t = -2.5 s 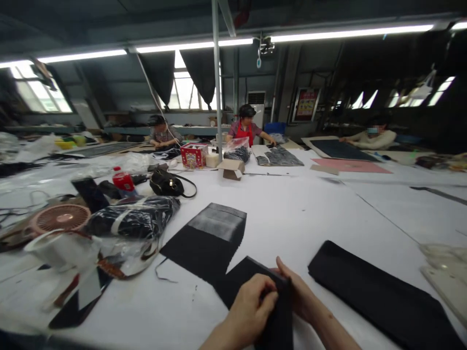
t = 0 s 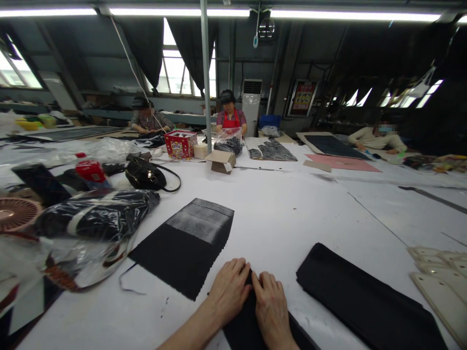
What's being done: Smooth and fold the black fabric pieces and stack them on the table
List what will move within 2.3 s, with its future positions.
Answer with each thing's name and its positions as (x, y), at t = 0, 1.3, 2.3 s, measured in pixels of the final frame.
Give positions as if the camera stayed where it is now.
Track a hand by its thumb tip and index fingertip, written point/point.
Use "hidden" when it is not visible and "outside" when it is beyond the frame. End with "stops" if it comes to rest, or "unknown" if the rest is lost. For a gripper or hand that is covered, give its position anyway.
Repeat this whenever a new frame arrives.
black fabric piece: (250, 321) (254, 333) outside
left hand: (248, 283)/(254, 266) (251, 293)/(262, 278) (263, 319)/(288, 311)
right hand: (261, 286)/(250, 272) (278, 309)/(266, 297) (306, 347)/(290, 331)

